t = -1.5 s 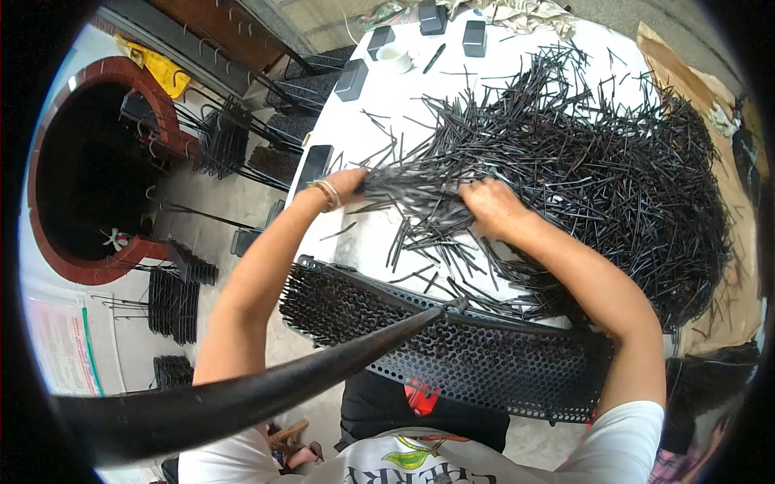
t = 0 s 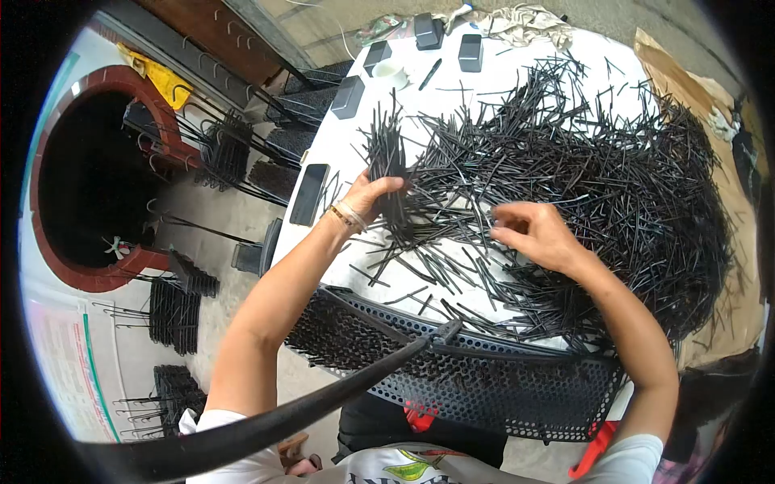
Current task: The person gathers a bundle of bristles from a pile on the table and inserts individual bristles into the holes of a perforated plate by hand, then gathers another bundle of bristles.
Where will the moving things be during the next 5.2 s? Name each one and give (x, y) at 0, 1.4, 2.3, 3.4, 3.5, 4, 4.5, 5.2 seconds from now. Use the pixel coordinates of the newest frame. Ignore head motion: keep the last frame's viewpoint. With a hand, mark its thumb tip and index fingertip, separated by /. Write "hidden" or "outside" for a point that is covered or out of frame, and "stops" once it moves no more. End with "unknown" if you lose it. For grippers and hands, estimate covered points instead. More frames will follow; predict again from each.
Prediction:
bundle of black bristles: (387, 169) (428, 193) (439, 151) (393, 111) (393, 108) (375, 125) (376, 139) (368, 152)
left hand: (401, 183)/(398, 168) (445, 225)/(426, 160) (460, 189)/(459, 178) (405, 80)/(409, 90) (403, 83)/(407, 92) (383, 95)/(389, 97) (388, 115)/(387, 114) (347, 120)/(351, 119)
right hand: (496, 235)/(497, 213) (411, 197)/(423, 167) (414, 121)/(425, 123) (457, 140)/(429, 157) (418, 164)/(421, 178) (444, 166)/(436, 167) (469, 132)/(437, 152) (447, 166)/(446, 171)

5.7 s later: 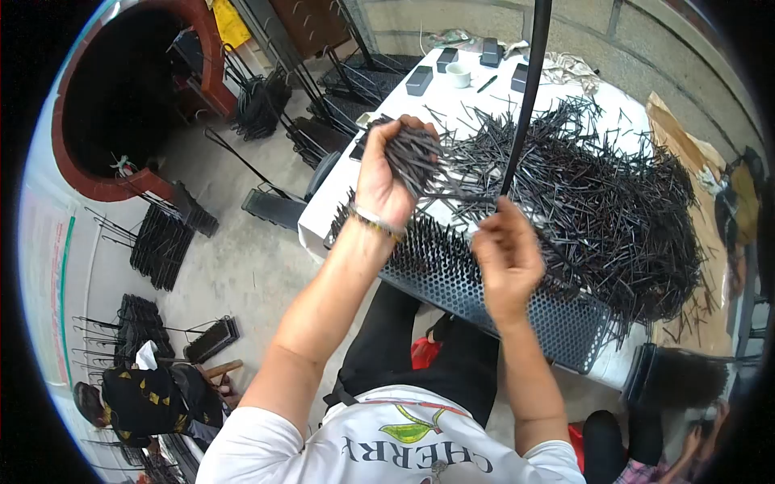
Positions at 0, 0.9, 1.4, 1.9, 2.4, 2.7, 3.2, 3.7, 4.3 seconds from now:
bundle of black bristles: (409, 157) (406, 322) (417, 334) (432, 338) (428, 335) stops
single black bristle: (463, 197) (441, 338) (509, 310) (491, 283) (488, 282) hidden hidden hidden hidden
left hand: (392, 122)/(404, 119) (409, 309)/(415, 298) (432, 333)/(439, 328) (447, 345)/(450, 341) (441, 339)/(444, 334) (439, 347)/(439, 339) (437, 344)/(436, 338) (436, 346)/(435, 337) (431, 358)/(435, 342)
right hand: (476, 237)/(501, 200) (458, 352)/(460, 343) (538, 320)/(537, 310) (512, 282)/(512, 274) (501, 282)/(502, 276) (486, 286)/(487, 279) (487, 286)/(491, 281) (481, 284)/(484, 274) (450, 297)/(450, 295)

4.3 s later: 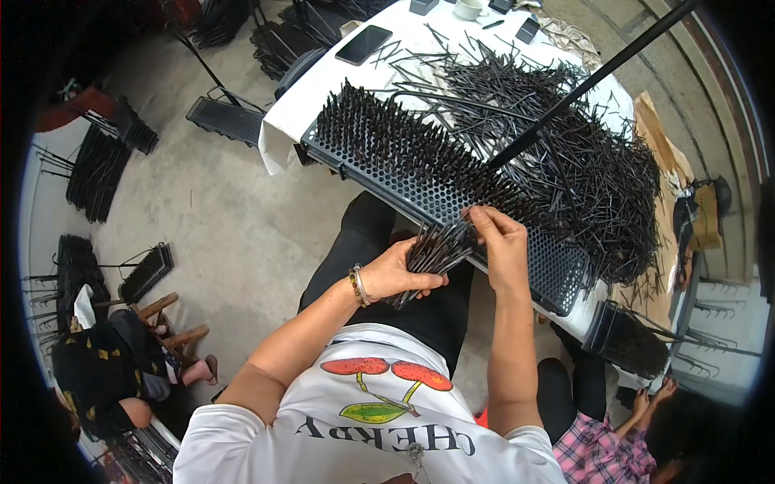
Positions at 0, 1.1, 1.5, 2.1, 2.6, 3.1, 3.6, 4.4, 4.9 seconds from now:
bundle of black bristles: (432, 258) (412, 252) (413, 250) stops
left hand: (443, 282)/(443, 264) (428, 258)/(430, 249) (428, 260)/(428, 248) (437, 257)/(438, 252) (439, 257)/(442, 252) (435, 254)/(441, 245) (435, 254)/(439, 245) (434, 251)/(438, 245) (437, 258)/(440, 247)
right hand: (471, 212)/(466, 211) (466, 176)/(468, 170) (459, 180)/(462, 172) (498, 173)/(494, 173) (496, 177)/(495, 175) (489, 179)/(488, 175) (474, 189)/(477, 185) (474, 193)/(479, 191) (488, 200)/(482, 205)

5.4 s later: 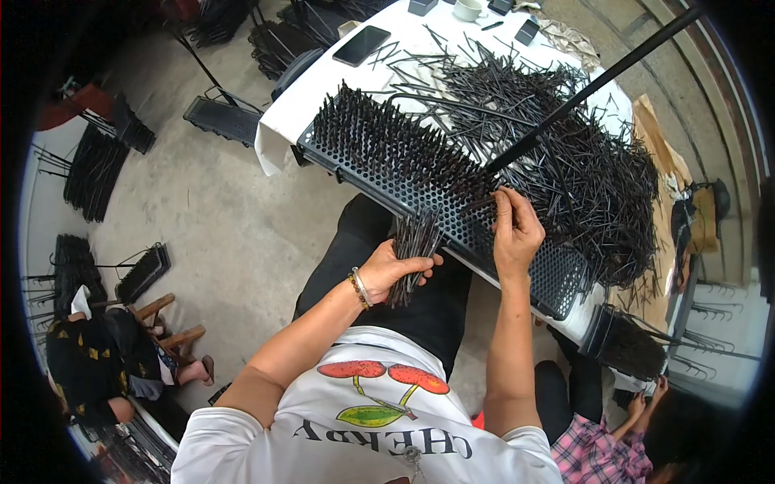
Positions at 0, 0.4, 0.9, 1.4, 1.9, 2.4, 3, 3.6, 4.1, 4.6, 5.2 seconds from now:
right hand: (503, 195)/(504, 188) (493, 201)/(493, 195) (482, 212)/(486, 203) (455, 229)/(452, 230) (517, 204)/(516, 197) (500, 201)/(502, 190) (456, 233)/(457, 235) (513, 207)/(515, 199) (493, 209)/(498, 200) (491, 209)/(497, 198) (472, 181)/(476, 173)

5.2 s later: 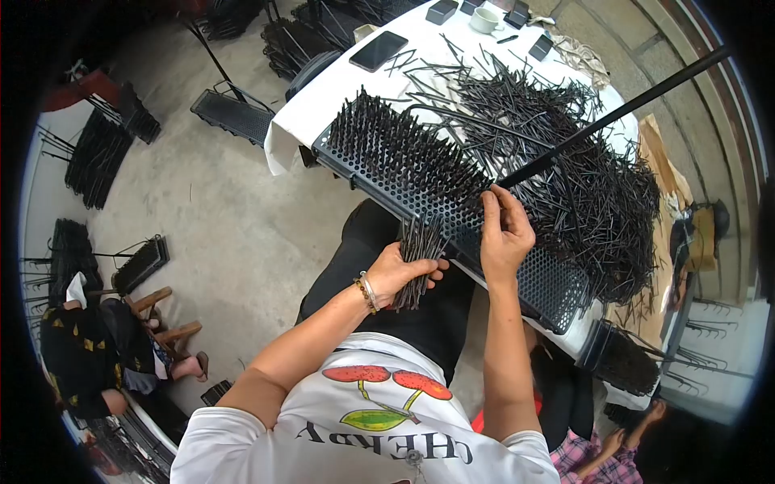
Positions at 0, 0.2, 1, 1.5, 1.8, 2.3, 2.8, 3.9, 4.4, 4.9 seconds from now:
right hand: (489, 198)/(492, 190) (478, 193)/(483, 187) (455, 228)/(453, 230) (504, 198)/(502, 196) (494, 209)/(498, 204) (495, 209)/(497, 203) (479, 214)/(483, 207) (475, 223)/(475, 219) (501, 220)/(507, 212) (489, 211)/(497, 205)

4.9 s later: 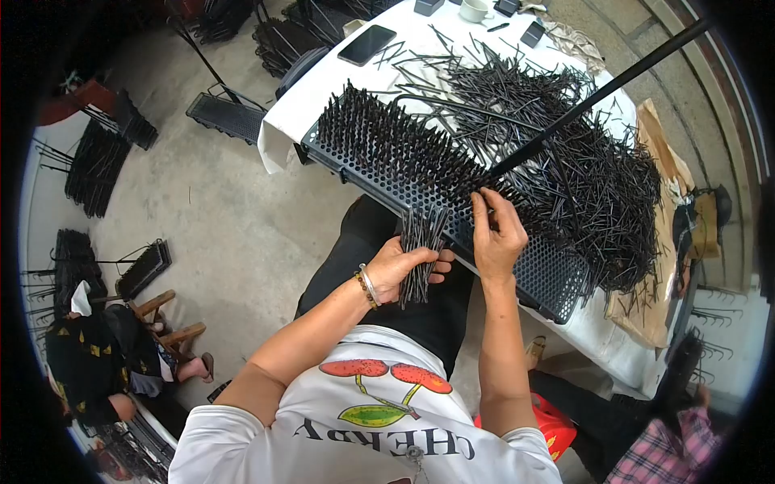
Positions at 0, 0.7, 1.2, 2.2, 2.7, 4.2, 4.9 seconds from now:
bundle of black bristles: (420, 252) (429, 255) (452, 272) (450, 267) (449, 266) (461, 274) (453, 271)
left hand: (434, 253)/(443, 245) (444, 251)/(457, 250) (470, 275)/(475, 265) (469, 255)/(469, 255) (469, 255)/(470, 258) (483, 271)/(483, 267) (475, 266)/(474, 264)
right hand: (479, 199)/(486, 192) (446, 301)/(450, 287) (536, 276)/(541, 269) (517, 230)/(523, 224) (519, 233)/(523, 227) (547, 240)/(549, 229) (537, 220)/(541, 209)

